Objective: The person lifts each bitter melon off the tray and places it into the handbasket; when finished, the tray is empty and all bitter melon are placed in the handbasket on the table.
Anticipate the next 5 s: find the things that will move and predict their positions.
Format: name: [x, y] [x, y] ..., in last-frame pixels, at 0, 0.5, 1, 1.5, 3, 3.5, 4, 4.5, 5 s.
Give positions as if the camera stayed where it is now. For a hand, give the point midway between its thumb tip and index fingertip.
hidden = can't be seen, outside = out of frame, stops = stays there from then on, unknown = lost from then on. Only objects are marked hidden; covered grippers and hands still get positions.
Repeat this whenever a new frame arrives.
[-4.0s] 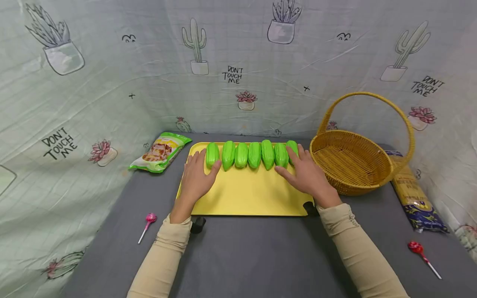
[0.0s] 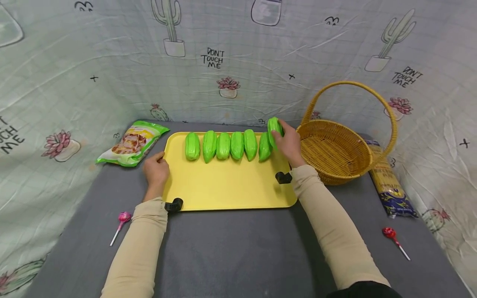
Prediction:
green bitter melon: [274, 132] [284, 132] [304, 136] [321, 141] hidden [333, 155] stops
right hand: [275, 123] [284, 122] [307, 125] [325, 131] unknown

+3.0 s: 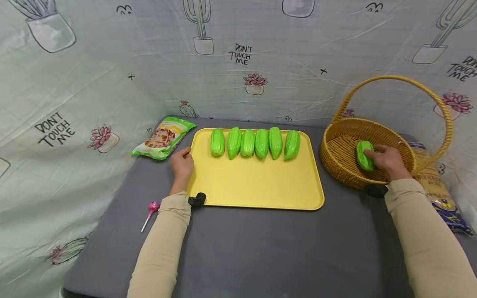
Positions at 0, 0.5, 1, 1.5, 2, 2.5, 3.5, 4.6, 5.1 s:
green bitter melon: hidden [366, 158] [353, 154] stops
green bitter melon: [292, 145] [292, 145] [292, 145] [292, 145] [292, 145] [292, 145] [289, 146] [291, 138] [300, 137]

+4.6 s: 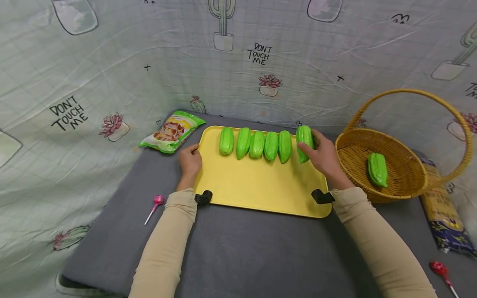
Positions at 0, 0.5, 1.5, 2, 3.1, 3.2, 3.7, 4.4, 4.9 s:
green bitter melon: [304, 143] [315, 143] [357, 150] [363, 160] [369, 166] stops
right hand: [305, 135] [316, 136] [361, 141] [367, 152] [373, 157] [374, 157] [374, 158] [375, 157] [373, 152]

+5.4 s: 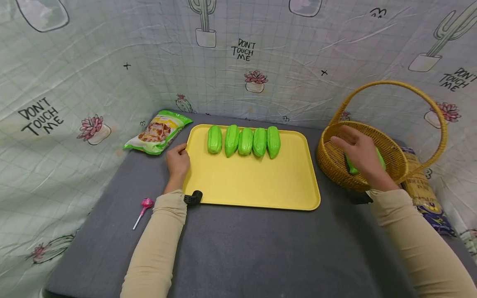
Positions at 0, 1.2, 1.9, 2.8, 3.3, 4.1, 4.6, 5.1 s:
green bitter melon: [274, 142] [274, 142] [273, 141] [272, 142] [275, 137] [287, 131] [306, 132] [326, 133]
right hand: [336, 130] [279, 134] [272, 138] [271, 139] [273, 135] [289, 129] [308, 130] [329, 131]

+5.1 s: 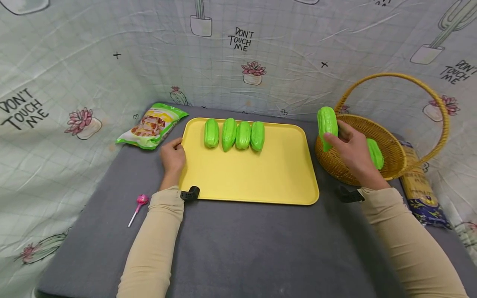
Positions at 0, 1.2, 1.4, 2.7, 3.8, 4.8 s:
green bitter melon: [327, 127] [339, 141] [339, 143] [339, 149] stops
right hand: [330, 125] [341, 137] [341, 138] [343, 145] [338, 123] [266, 132]

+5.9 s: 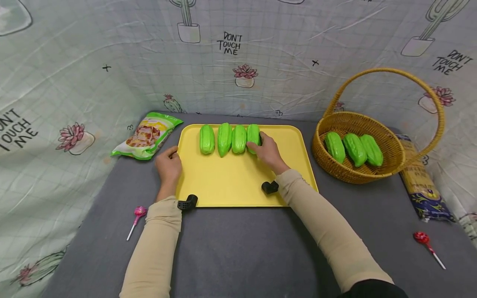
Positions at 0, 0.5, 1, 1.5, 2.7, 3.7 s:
green bitter melon: [253, 138] [254, 137] [262, 133] [269, 132] [321, 131] [330, 137]
right hand: [249, 138] [251, 137] [260, 132] [268, 130] [322, 127] [331, 132]

